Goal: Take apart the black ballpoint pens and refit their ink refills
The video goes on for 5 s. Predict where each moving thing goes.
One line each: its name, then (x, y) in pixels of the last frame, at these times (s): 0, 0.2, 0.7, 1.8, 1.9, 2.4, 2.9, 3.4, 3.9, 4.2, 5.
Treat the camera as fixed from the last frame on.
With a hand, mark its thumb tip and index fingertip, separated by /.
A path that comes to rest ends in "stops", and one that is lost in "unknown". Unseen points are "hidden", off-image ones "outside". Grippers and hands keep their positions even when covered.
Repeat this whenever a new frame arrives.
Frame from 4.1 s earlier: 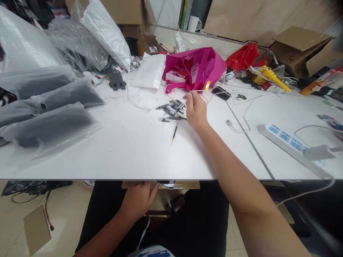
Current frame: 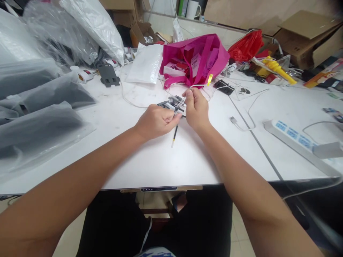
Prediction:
clear pen barrel with ink refill: (181, 104) (178, 104) (176, 101) (183, 110) (182, 109) (173, 107) (161, 97) (150, 87) (154, 88) stops
dark grey pen grip section: hidden hidden hidden hidden hidden hidden hidden (181, 114) (181, 115) (179, 116) (174, 134)
left hand: (181, 118)/(160, 124) (176, 112)/(167, 114) (176, 108)/(174, 114) (187, 114)/(186, 121) (186, 112)/(184, 120) (179, 102)/(178, 114) (178, 99)/(174, 111) (154, 83)/(153, 96) (156, 89)/(156, 99) stops
right hand: (189, 90)/(183, 97) (186, 90)/(179, 99) (179, 90)/(175, 99) (205, 71)/(193, 89) (202, 72)/(191, 90) (174, 90)/(171, 100) (174, 92)/(168, 98) (178, 117)/(172, 117) (179, 119)/(175, 121) (177, 118)/(173, 121) (174, 134)/(177, 135)

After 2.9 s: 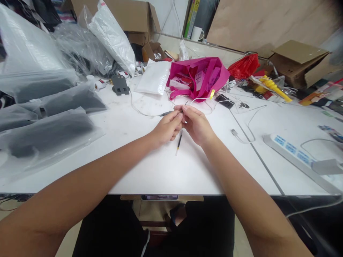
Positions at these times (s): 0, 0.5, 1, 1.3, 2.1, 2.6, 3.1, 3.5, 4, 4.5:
clear pen barrel with ink refill: (169, 107) (159, 98) (163, 100) (164, 100) (162, 99) (162, 100) (162, 99) (162, 99) (167, 104) (179, 111)
dark grey pen grip section: hidden (185, 124) (185, 125) (184, 125) (180, 142) (176, 121) (174, 119) (174, 119) (184, 112) (197, 104)
black ink refill with yellow end: (179, 142) (179, 142) (179, 142) (179, 142) (179, 142) (171, 130) (169, 128) (169, 129) (173, 129) (173, 129)
left hand: (184, 111)/(180, 121) (163, 95)/(161, 106) (165, 100)/(164, 109) (165, 101)/(165, 109) (164, 99)/(164, 108) (164, 98)/(163, 107) (165, 98)/(163, 108) (166, 98)/(164, 108) (169, 103)/(169, 112) (179, 113)/(178, 121)
right hand: (182, 105)/(176, 109) (182, 126)/(177, 126) (184, 128)/(180, 130) (182, 127)/(178, 129) (180, 142)/(182, 143) (173, 123)/(177, 125) (175, 119)/(177, 120) (175, 119)/(177, 119) (184, 102)/(185, 111) (193, 97)/(192, 104)

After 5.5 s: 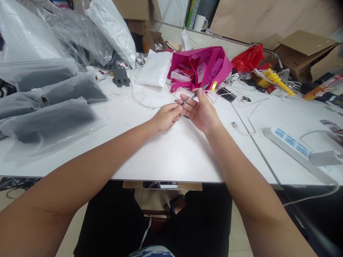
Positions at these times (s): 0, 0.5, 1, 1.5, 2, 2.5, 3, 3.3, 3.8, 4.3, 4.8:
dark grey pen grip section: (197, 94) (199, 91) (197, 93) (192, 95) (186, 96) stops
right hand: (199, 84)/(192, 92) (201, 83)/(189, 91) (205, 82)/(191, 87) (198, 84)/(186, 93) (186, 92)/(177, 99) (180, 95)/(177, 103) (183, 93)/(184, 104) (183, 94)/(188, 106) (181, 95)/(189, 108) (181, 95)/(185, 107) (181, 97)/(186, 108)

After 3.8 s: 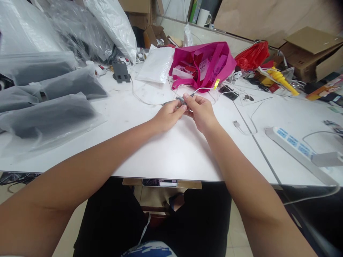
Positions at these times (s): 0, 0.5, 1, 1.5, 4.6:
clear pen barrel with ink refill: (181, 104) (181, 104) (180, 104) (181, 105) (172, 97)
dark grey pen grip section: (190, 96) (190, 96) (189, 96) (190, 95) (176, 86)
left hand: (186, 106)/(183, 111) (185, 106)/(182, 112) (185, 106)/(182, 114) (185, 109)/(180, 118) (177, 94)/(177, 105)

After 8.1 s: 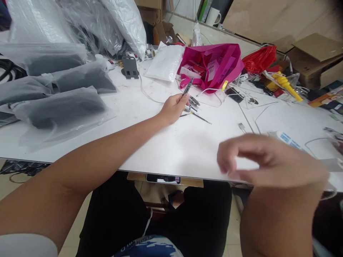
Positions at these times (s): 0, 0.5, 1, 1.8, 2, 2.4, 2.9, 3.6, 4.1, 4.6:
right hand: (231, 180)/(237, 178) (206, 99)/(210, 99) (213, 90)/(217, 97) (208, 93)/(207, 102) (207, 93)/(208, 102) (205, 93)/(209, 101) (204, 95)/(209, 101) (203, 95)/(207, 102) (204, 94)/(207, 102) (205, 94)/(207, 102)

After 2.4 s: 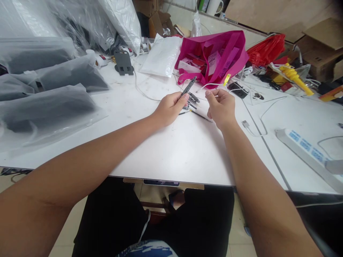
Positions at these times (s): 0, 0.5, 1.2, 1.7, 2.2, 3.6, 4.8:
clear pen barrel with ink refill: (183, 94) (184, 94) (184, 93) (183, 93) (183, 94) (193, 101) (201, 114)
dark grey pen grip section: (190, 84) (190, 85) (191, 85) (190, 85) (190, 84) (201, 92) (205, 101)
left hand: (189, 93)/(185, 107) (190, 93)/(185, 107) (191, 93)/(185, 107) (191, 92)/(185, 107) (189, 93)/(185, 104) (200, 104)/(192, 114) (200, 125)/(193, 125)
right hand: (204, 89)/(209, 98) (203, 90)/(209, 98) (202, 90)/(207, 98) (203, 90)/(207, 98) (204, 89)/(206, 98) (195, 94)/(197, 106) (208, 81)/(201, 97)

